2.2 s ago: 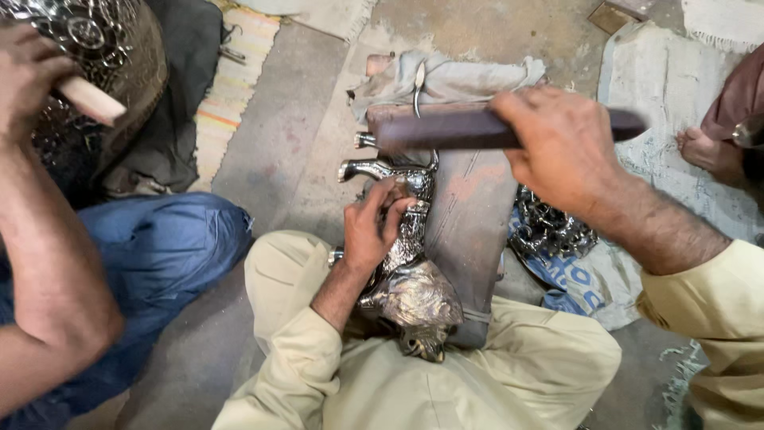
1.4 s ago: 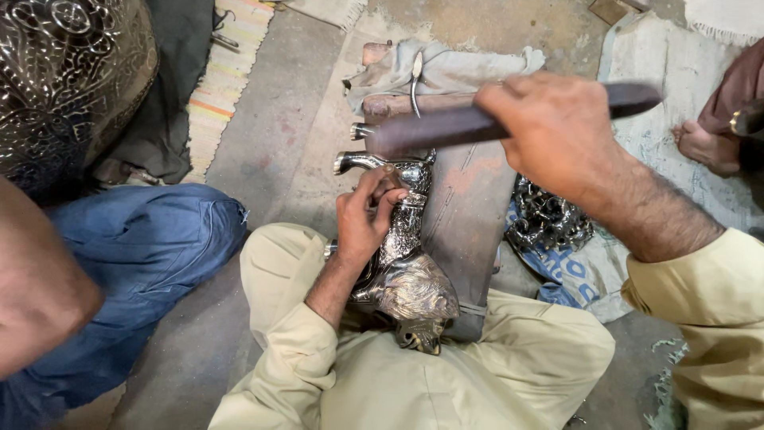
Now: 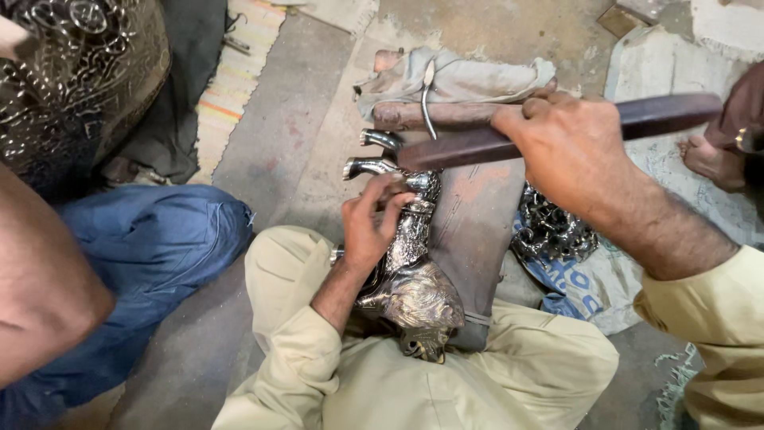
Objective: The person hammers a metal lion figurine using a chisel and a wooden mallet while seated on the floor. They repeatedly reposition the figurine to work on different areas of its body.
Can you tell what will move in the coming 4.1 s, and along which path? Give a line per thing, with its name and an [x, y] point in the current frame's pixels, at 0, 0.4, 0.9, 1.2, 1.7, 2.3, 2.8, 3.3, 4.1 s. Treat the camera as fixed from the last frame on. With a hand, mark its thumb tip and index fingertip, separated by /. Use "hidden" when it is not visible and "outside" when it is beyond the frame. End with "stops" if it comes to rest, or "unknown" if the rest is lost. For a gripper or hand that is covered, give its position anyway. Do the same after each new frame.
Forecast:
dark wooden mallet stick: [559, 131] [510, 133] [533, 130] [520, 132] [527, 138] [499, 124] [513, 129] [533, 131] [500, 126]
right hand: [529, 137]/[508, 117] [502, 148]/[489, 110] [515, 138]/[492, 121] [507, 140]/[482, 111] [516, 152]/[494, 126] [501, 140]/[472, 104] [506, 136]/[479, 119] [517, 138]/[493, 120] [509, 142]/[490, 107]

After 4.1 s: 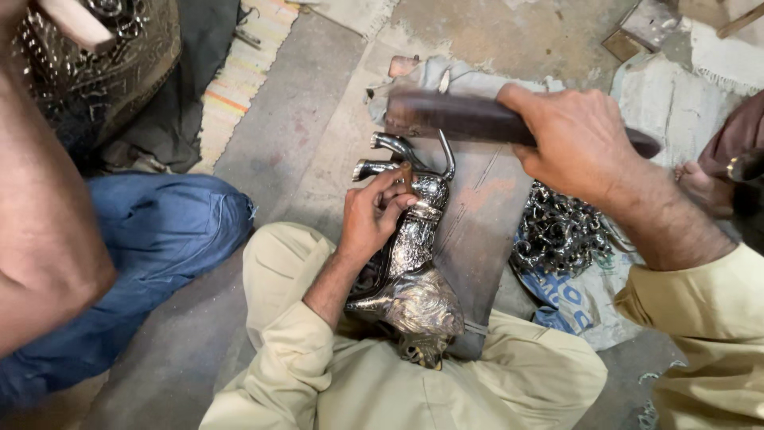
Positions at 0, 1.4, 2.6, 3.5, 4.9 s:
metal lion figurine: [412, 245] [412, 245] [412, 245] [438, 238] [458, 270]
dark wooden mallet stick: [523, 127] [542, 130] [504, 347] stops
small chisel: [406, 180] [408, 180] [357, 246] [372, 244] [337, 245]
left hand: [407, 196]/[409, 167] [411, 191]/[407, 169] [363, 261]/[355, 249] [383, 258]/[368, 245] [338, 246]/[346, 253]
right hand: [525, 146]/[508, 110] [536, 141]/[510, 122] [484, 261]/[480, 246] [518, 176]/[499, 184] [538, 322]/[549, 329]

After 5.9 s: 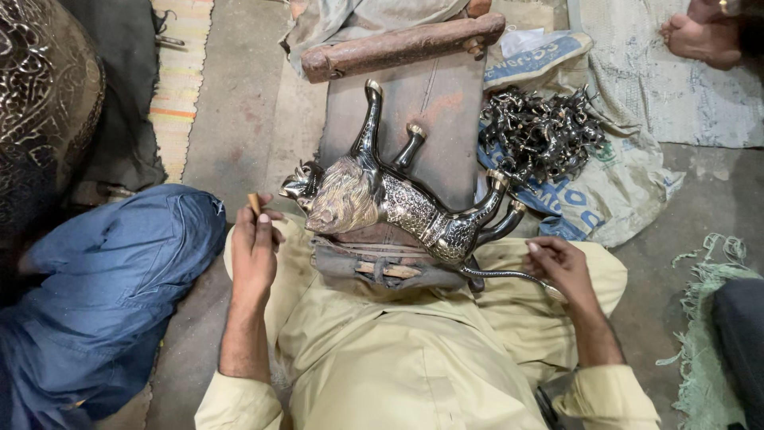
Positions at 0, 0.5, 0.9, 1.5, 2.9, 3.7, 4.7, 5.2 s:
dark wooden mallet stick: [474, 275] [469, 282] [524, 222] [543, 279] [526, 266] [461, 234] [435, 179] [413, 174]
small chisel: [255, 205] [256, 221] [311, 217] [294, 216] [354, 182] [373, 197] [363, 207] [370, 201]
left hand: [264, 213]/[271, 201] [276, 231]/[257, 206] [323, 232]/[315, 205] [309, 228]/[300, 211] [368, 199]/[359, 176] [393, 204]/[376, 184] [388, 200]/[370, 198] [391, 201]/[374, 198]
right hand: [534, 246]/[528, 243] [467, 241]/[465, 239] [533, 213]/[513, 213] [522, 278]/[528, 265] [527, 266]/[525, 252] [489, 222]/[501, 207] [474, 125]/[461, 114] [481, 121]/[463, 99]

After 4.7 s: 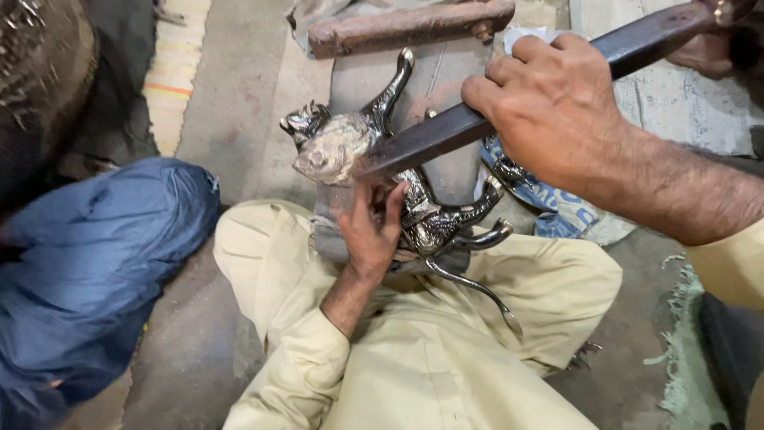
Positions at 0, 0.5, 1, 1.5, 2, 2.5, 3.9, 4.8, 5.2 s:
dark wooden mallet stick: [537, 90] [519, 91] [496, 87] [514, 91] [526, 95] [525, 105] [541, 126] [507, 168] [557, 154]
small chisel: [375, 191] [381, 186] [382, 184] [381, 187] [383, 185] [380, 188] [384, 192] [389, 180] [388, 185]
left hand: [400, 186]/[382, 183] [402, 187]/[385, 183] [402, 187]/[387, 171] [398, 189]/[388, 176] [400, 191]/[387, 175] [399, 191]/[389, 178] [392, 197]/[392, 181] [392, 195]/[393, 174] [393, 192]/[397, 173]
right hand: [499, 109]/[487, 97] [505, 106]/[491, 82] [501, 100]/[487, 65] [511, 114]/[489, 82] [504, 111]/[497, 89] [504, 131]/[492, 96] [523, 136]/[516, 107] [497, 192]/[504, 163] [539, 158]/[526, 128]

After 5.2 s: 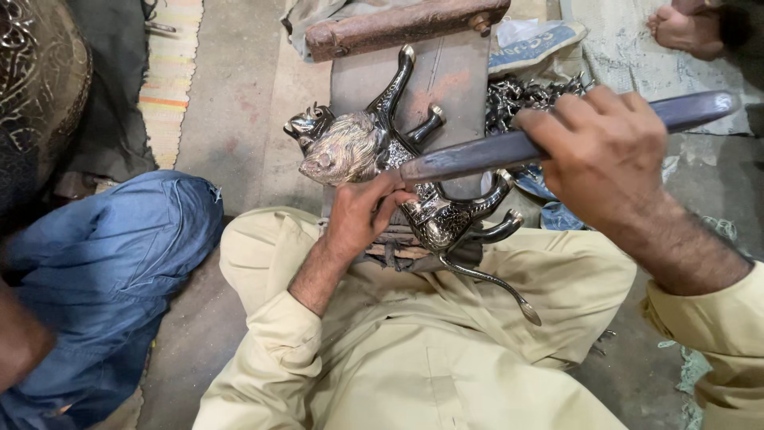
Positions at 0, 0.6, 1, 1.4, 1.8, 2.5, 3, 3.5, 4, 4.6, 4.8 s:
dark wooden mallet stick: [567, 139] [572, 146] [553, 144] [555, 152] [564, 183] [567, 202] [565, 201] [568, 211] [568, 209] [563, 223] [559, 226]
small chisel: [398, 184] [405, 181] [410, 185] [412, 185] [414, 179] [439, 190] stops
left hand: [403, 191]/[406, 171] [397, 191]/[406, 175] [398, 191]/[410, 173] [396, 193]/[411, 175] [403, 188]/[414, 166] [406, 195]/[437, 177] [408, 199]/[441, 183] [408, 200]/[441, 186] [401, 196]/[443, 182] [420, 196]/[449, 183] [407, 195]/[450, 182]
right hand: [549, 144]/[534, 114] [547, 147]/[536, 126] [553, 158]/[550, 128] [553, 161]/[551, 129] [554, 199]/[550, 164] [557, 219]/[560, 177] [561, 219]/[576, 180] [561, 219]/[569, 190] [563, 219]/[577, 188] [556, 230]/[571, 206] [550, 228]/[572, 198]

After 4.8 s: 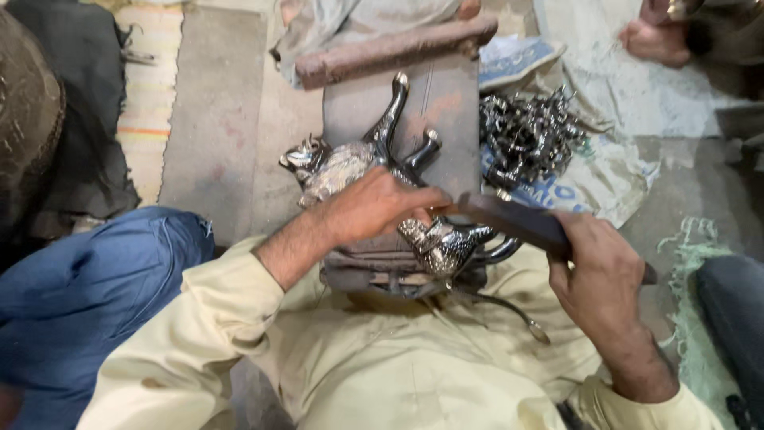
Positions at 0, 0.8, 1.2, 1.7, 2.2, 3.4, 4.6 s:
dark wooden mallet stick: [556, 235] [568, 197] [536, 143] [546, 162] [563, 175] [552, 183] [558, 263]
small chisel: [441, 210] [424, 197] [422, 195] [430, 195] [436, 193] [432, 203] [363, 208]
left hand: [403, 216]/[446, 200] [426, 215]/[425, 187] [422, 210]/[421, 184] [425, 213]/[428, 185] [417, 213]/[433, 185] [413, 220]/[428, 192] [377, 225]/[365, 201]
right hand: [548, 238]/[567, 208] [533, 206]/[550, 191] [543, 166]/[539, 137] [541, 175]/[547, 156] [551, 180]/[555, 159] [551, 189]/[551, 166] [549, 257]/[545, 254]

